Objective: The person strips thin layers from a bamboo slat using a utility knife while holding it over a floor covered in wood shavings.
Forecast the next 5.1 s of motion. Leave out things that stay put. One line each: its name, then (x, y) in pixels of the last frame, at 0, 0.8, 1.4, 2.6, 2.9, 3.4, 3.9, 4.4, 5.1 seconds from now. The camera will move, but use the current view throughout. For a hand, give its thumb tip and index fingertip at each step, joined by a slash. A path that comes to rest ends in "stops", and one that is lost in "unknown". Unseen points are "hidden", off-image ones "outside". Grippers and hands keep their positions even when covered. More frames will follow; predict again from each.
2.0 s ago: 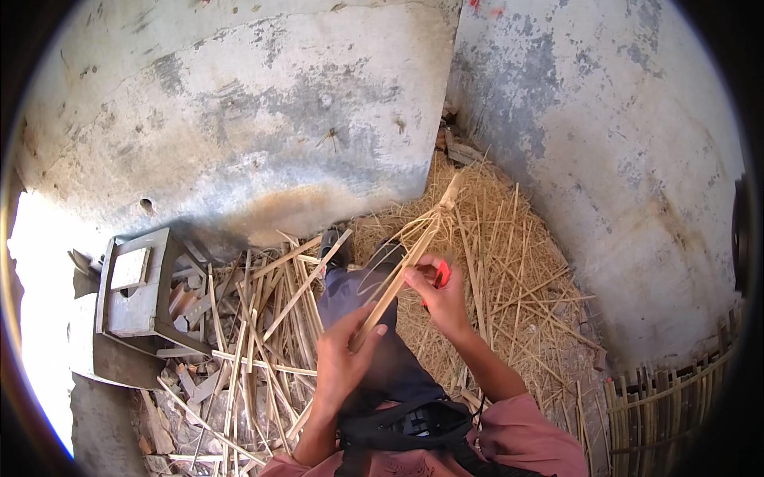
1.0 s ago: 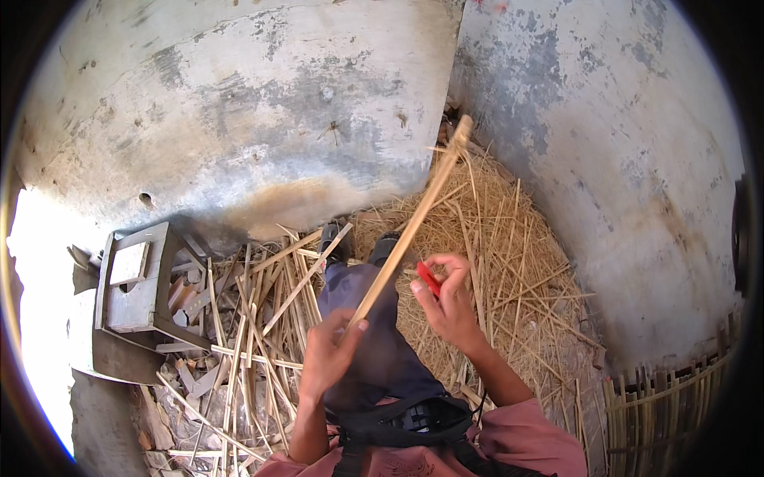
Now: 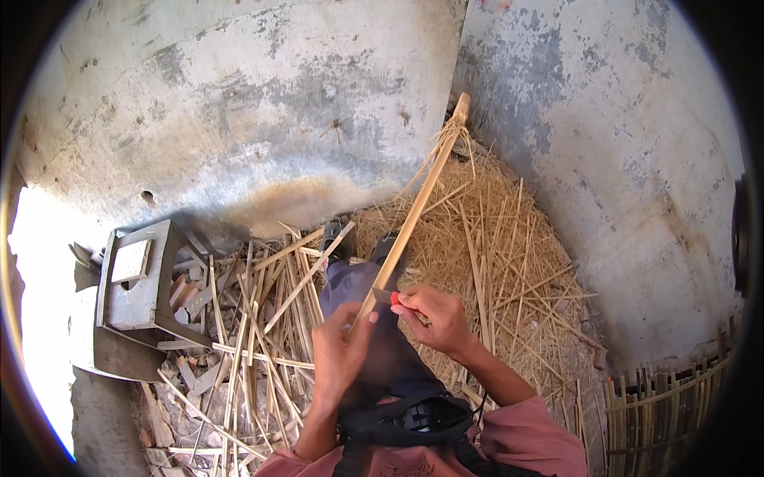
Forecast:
long bamboo slat with frayed end: (408, 224) (411, 227) (409, 227) (392, 274) (394, 289) (396, 288) (404, 286) (393, 277) (390, 280)
red utility knife: (400, 301) (406, 297) (406, 292) (447, 239) (461, 225) (465, 237) (467, 244) (464, 262) (474, 220)
left hand: (372, 314)/(366, 308) (374, 316)/(367, 310) (370, 318)/(363, 312) (357, 352)/(350, 349) (356, 365)/(351, 362) (354, 362)/(351, 360) (359, 362)/(357, 363) (354, 356)/(350, 357) (350, 357)/(349, 358)
right hand: (394, 308)/(404, 303) (399, 303)/(410, 300) (400, 298)/(410, 296) (435, 235)/(444, 239) (454, 219)/(460, 224) (463, 216)/(460, 221) (475, 220)/(457, 222) (455, 240)/(451, 226) (455, 215)/(458, 201)

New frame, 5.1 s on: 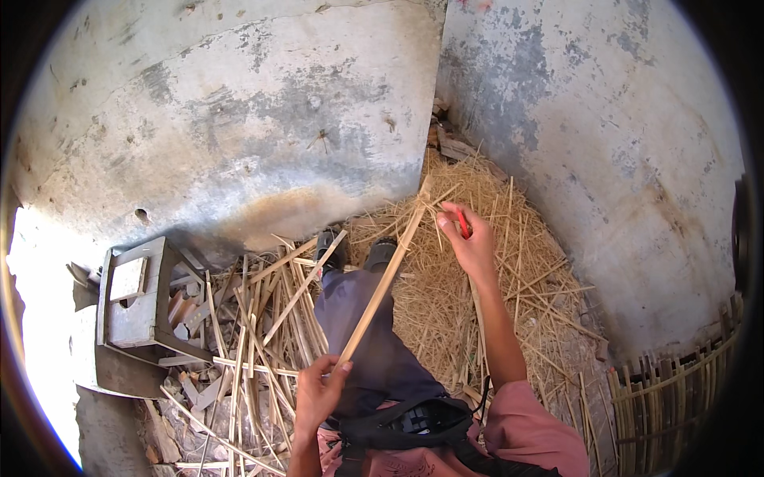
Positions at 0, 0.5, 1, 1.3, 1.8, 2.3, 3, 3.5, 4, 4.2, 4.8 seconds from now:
long bamboo slat with frayed end: (382, 286) (385, 289) (386, 290) (382, 290) (368, 286) (382, 290) (387, 295) (391, 295) (392, 297) (393, 299) (370, 307)
red utility knife: (462, 222) (461, 223) (460, 224) (460, 222) (478, 220) (462, 225) (465, 226) (471, 221) (473, 232) (473, 234) (507, 226)
left hand: (347, 364)/(346, 365) (347, 367)/(345, 365) (343, 367)/(341, 364) (339, 366)/(338, 364) (333, 364)/(332, 364) (340, 367)/(340, 365) (340, 369)/(339, 368) (341, 370)/(343, 370) (347, 381)/(332, 355) (360, 364)/(339, 329) (374, 323)/(366, 313)
right hand: (443, 218)/(446, 204) (443, 219)/(443, 212) (442, 225)/(441, 212) (447, 227)/(441, 212) (459, 215)/(460, 201) (435, 227)/(440, 210) (451, 225)/(445, 218) (452, 217)/(455, 208) (452, 223)/(451, 208) (453, 225)/(452, 211) (491, 224)/(493, 205)

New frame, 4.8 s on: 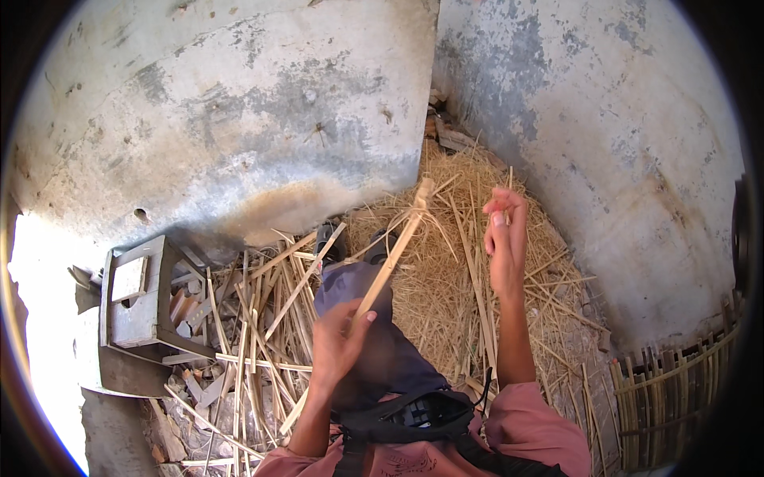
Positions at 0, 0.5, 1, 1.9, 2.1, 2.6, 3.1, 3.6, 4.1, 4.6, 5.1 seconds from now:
long bamboo slat with frayed end: (369, 299) (369, 299) (374, 310) (373, 309) (372, 311) (376, 316) (364, 315) (357, 317) stops
red utility knife: (505, 215) (418, 281) (435, 258) (457, 240) (455, 242) (456, 244) (452, 248) (444, 250) (442, 249) (440, 263) (442, 252)
left hand: (373, 315)/(365, 305) (378, 310)/(365, 298) (385, 319)/(369, 304) (370, 318)/(367, 309) (369, 318)/(370, 309) (372, 326)/(370, 317) (359, 324)/(356, 317) (351, 327)/(349, 320) (352, 325)/(349, 317) (350, 326)/(348, 319) (351, 329)/(350, 324)
right hand: (489, 213)/(491, 193) (409, 288)/(417, 274) (425, 260)/(434, 249) (445, 239)/(455, 230) (441, 245)/(450, 233) (443, 242)/(450, 234) (442, 247)/(449, 243) (437, 254)/(445, 251) (436, 248)/(439, 249) (425, 270)/(430, 248) (433, 258)/(419, 229)

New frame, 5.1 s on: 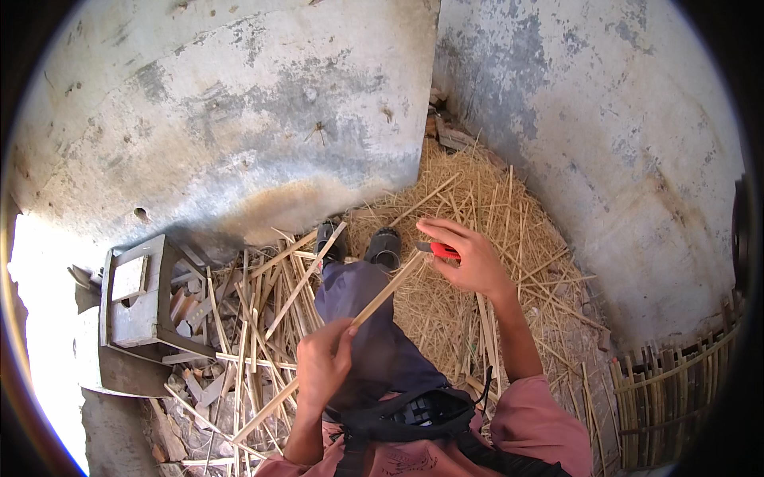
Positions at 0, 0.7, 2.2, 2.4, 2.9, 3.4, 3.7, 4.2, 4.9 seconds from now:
long bamboo slat with frayed end: (358, 320) (356, 320) (354, 308) (358, 309) (368, 312) (365, 297) (368, 298) (374, 305) (381, 311)
red utility knife: (443, 250) (453, 253) (450, 254) (442, 257) (449, 263) (465, 275) (434, 278) (438, 267) (440, 270)
left hand: (352, 328)/(351, 323) (344, 331)/(346, 324) (342, 321)/(344, 313) (350, 322)/(349, 313) (358, 316)/(371, 323) (364, 301)/(363, 316) (368, 303)/(366, 316) (376, 310)/(370, 321) (379, 318)/(377, 328)
right hand: (433, 257)/(420, 228) (426, 260)/(429, 231) (435, 242)/(424, 230) (422, 247)/(410, 235) (417, 266)/(406, 250) (443, 289)/(440, 242) (421, 288)/(428, 264) (424, 275)/(434, 259) (426, 277)/(431, 264)

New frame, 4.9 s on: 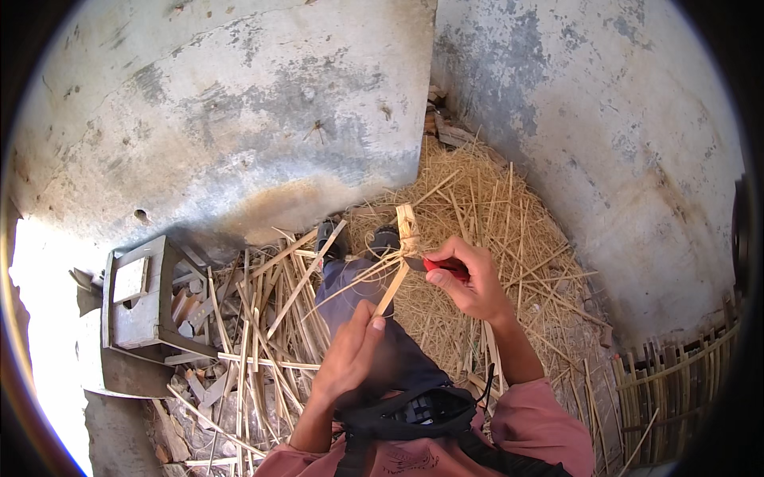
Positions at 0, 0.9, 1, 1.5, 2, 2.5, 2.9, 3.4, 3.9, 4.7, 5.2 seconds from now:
long bamboo slat with frayed end: (381, 309) (385, 316) (385, 316) (379, 317) (380, 321) (379, 317) (377, 314) (377, 321) (380, 326) (379, 320) (383, 325)
red utility knife: (439, 267) (441, 271) (441, 271) (435, 270) (437, 270) (439, 283) (436, 277) (436, 275) (439, 274) (441, 279) (445, 279)
left hand: (379, 317)/(378, 326) (382, 323)/(381, 331) (382, 324)/(381, 332) (376, 324)/(375, 334) (375, 327)/(373, 342) (374, 324)/(375, 339) (375, 320)/(375, 334) (378, 330)/(372, 333) (381, 334)/(377, 340) (379, 327)/(378, 339) (383, 332)/(377, 335)
right hand: (425, 275)/(431, 261) (424, 279)/(431, 264) (424, 280)/(430, 265) (420, 278)/(426, 266) (421, 276)/(428, 264) (442, 278)/(430, 282) (424, 288)/(427, 270) (424, 285)/(423, 268) (422, 286)/(426, 266) (428, 286)/(426, 273) (430, 287)/(428, 273)

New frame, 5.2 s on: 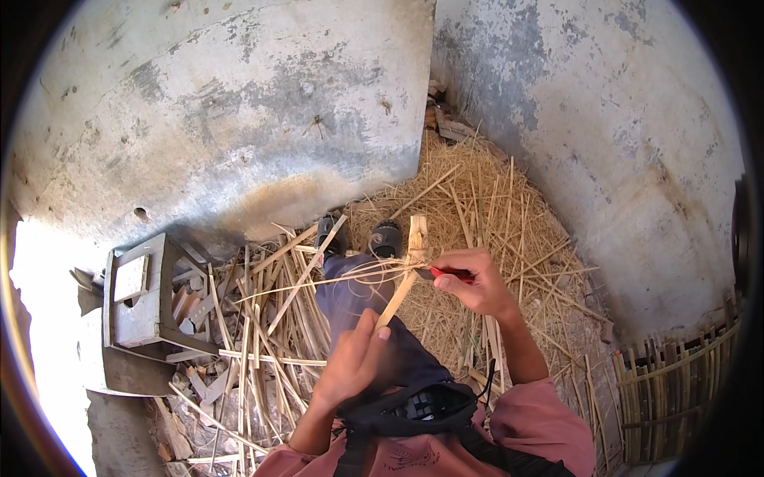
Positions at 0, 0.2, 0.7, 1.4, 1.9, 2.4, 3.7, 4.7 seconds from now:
long bamboo slat with frayed end: (383, 321) (386, 322) (382, 314) (378, 303) (378, 301) (377, 305) (377, 306) (385, 301)
red utility knife: (445, 274) (445, 276) (432, 276) (426, 275) (425, 273) (424, 275) (421, 273) (429, 267)
left hand: (383, 328)/(378, 331) (385, 331)/(380, 336) (381, 318)/(388, 322) (376, 300)/(375, 325) (377, 303)/(371, 315) (379, 308)/(370, 320) (377, 311)/(368, 322) (381, 290)/(377, 321)
right hand: (430, 282)/(429, 269) (431, 284)/(428, 273) (428, 276)/(413, 281) (426, 274)/(418, 280) (422, 275)/(429, 276) (420, 278)/(426, 278) (418, 277)/(420, 277) (420, 270)/(428, 272)

